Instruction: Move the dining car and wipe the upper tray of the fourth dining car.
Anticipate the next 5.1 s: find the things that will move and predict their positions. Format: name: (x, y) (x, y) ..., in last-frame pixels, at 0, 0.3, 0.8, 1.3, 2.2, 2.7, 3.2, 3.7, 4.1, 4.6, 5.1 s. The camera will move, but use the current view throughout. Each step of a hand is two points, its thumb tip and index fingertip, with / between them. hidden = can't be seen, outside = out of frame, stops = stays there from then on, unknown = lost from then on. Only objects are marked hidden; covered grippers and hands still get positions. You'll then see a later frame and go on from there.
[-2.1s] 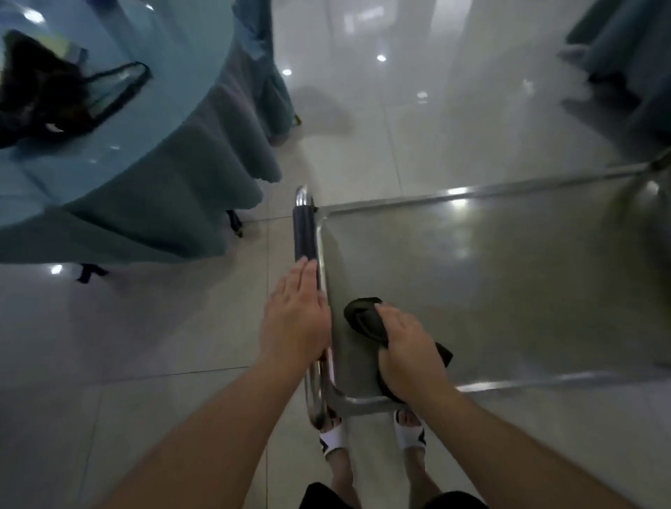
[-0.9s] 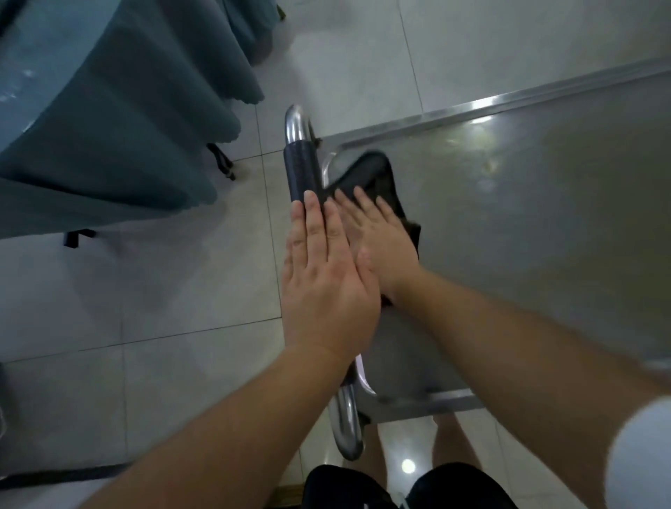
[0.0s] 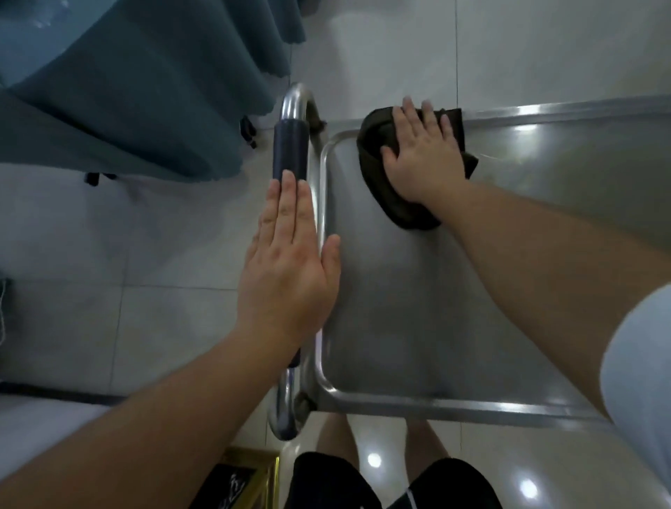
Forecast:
dark cleaning rag: (407, 168) (434, 312) (456, 211) (486, 291) (540, 197) (604, 326) (603, 179) (505, 360) (348, 353) (619, 258) (368, 263)
left hand: (329, 234)/(296, 185) (331, 233)/(296, 182) (336, 236)/(311, 182) (336, 233)/(313, 182) (340, 230)/(312, 175) (342, 235)/(311, 179) (341, 231)/(314, 176) (339, 230)/(312, 175) (339, 231)/(314, 178) (343, 230)/(315, 175) (336, 232)/(315, 180)
right hand: (385, 149)/(400, 113) (407, 319)/(415, 274) (429, 210)/(443, 171) (455, 294)/(465, 248) (512, 193)/(529, 152) (569, 322)/(569, 277) (575, 167)/(596, 130) (471, 356)/(514, 318) (302, 364)/(292, 326) (584, 235)/(641, 221) (332, 280)/(327, 233)

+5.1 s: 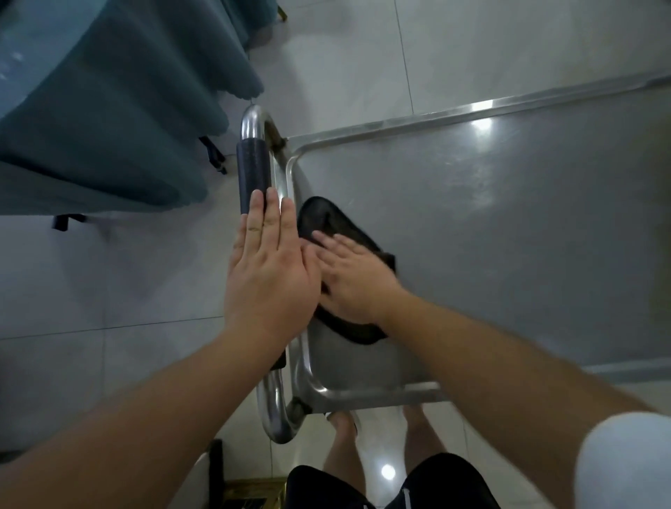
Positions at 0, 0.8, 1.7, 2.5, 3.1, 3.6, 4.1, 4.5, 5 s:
dark cleaning rag: (342, 268) (317, 210) (318, 177) (384, 348) (535, 337) outside outside (633, 285) outside
left hand: (304, 240)/(278, 195) (304, 247)/(279, 202) (300, 236)/(278, 199) (309, 238)/(286, 197) (345, 281)/(344, 254) (518, 303)/(495, 269) (515, 254)/(478, 229) (512, 259)/(474, 232) (511, 261)/(473, 232)
right hand: (310, 288)/(300, 245) (283, 234)/(273, 200) (279, 183)/(292, 148) (361, 381)/(357, 332) (499, 345)/(506, 296) (656, 317)/(656, 267) outside (597, 291)/(612, 241) outside

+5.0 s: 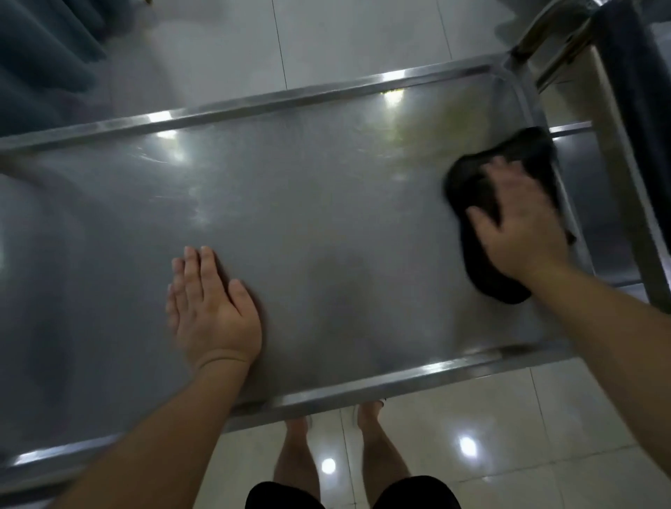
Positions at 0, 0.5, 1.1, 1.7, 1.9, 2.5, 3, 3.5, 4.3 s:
dark cleaning rag: (505, 212) (265, 207) (380, 121) (349, 120) (475, 106) (554, 325) (463, 136) (460, 258) (365, 151)
right hand: (468, 210)/(485, 169) (236, 238)/(225, 190) (351, 107)/(397, 82) (321, 104)/(326, 63) (450, 94)/(465, 58) (526, 314)/(567, 284) (428, 126)/(458, 90) (431, 261)/(442, 229) (329, 145)/(350, 108)

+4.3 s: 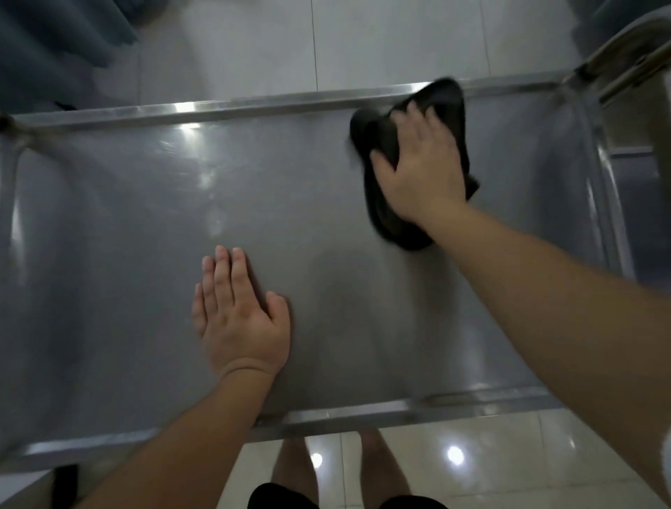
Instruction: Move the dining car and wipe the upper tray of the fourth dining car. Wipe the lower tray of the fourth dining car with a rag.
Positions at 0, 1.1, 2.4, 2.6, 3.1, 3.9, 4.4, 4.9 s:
dark cleaning rag: (411, 163) (334, 341) (210, 393) (209, 417) outside outside (166, 504) (162, 386)
left hand: (266, 293)/(227, 254) (240, 294)/(228, 246) (105, 314)/(86, 267) (103, 347)/(98, 302) outside outside (73, 492)/(72, 461) (105, 403)/(107, 401)
right hand: (375, 153)/(400, 115) (299, 358)/(295, 306) (171, 436)/(175, 378) (173, 452)/(183, 405) outside outside (133, 472)/(161, 434) (131, 375)/(147, 348)

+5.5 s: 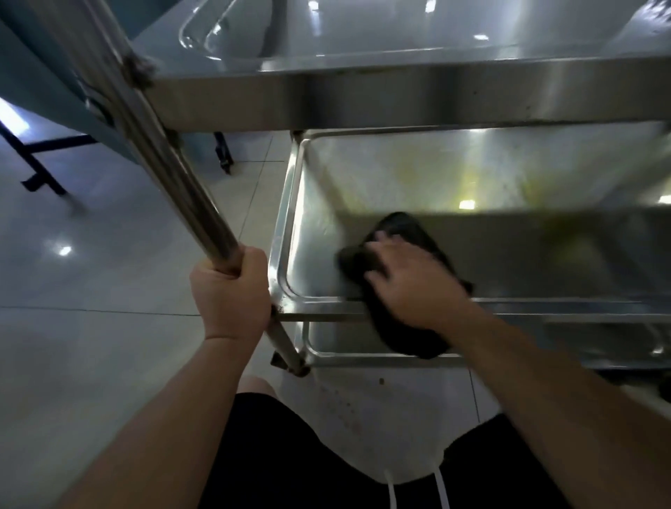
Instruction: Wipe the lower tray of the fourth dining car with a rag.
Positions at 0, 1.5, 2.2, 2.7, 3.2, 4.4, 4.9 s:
dark cleaning rag: (404, 283) (316, 284) (323, 293) (439, 293) (587, 292) outside outside
left hand: (247, 255)/(241, 272) (254, 257)/(250, 275) (252, 253)/(250, 273) (301, 310)/(271, 286) (480, 305)/(473, 270) (606, 313)/(564, 266) (601, 314)/(565, 263)
right hand: (369, 272)/(371, 243) (270, 288)/(255, 259) (280, 288)/(276, 257) (404, 284)/(401, 254) (551, 271)/(551, 240) outside outside/(670, 212)

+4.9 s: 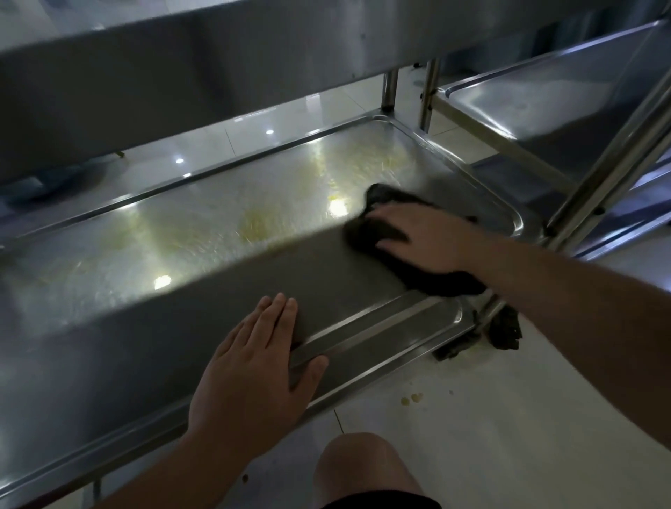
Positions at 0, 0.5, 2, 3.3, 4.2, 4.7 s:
dark cleaning rag: (414, 239) (314, 248) (147, 319) (327, 266) (297, 321) (160, 368)
left hand: (318, 358)/(287, 306) (320, 352)/(287, 309) (12, 403)/outside (231, 345)/(221, 315) (209, 338)/(221, 307) outside
right hand: (378, 241)/(371, 212) (278, 244)/(289, 219) (94, 318)/(127, 277) (290, 272)/(294, 239) (241, 310)/(273, 268) (114, 394)/(143, 354)

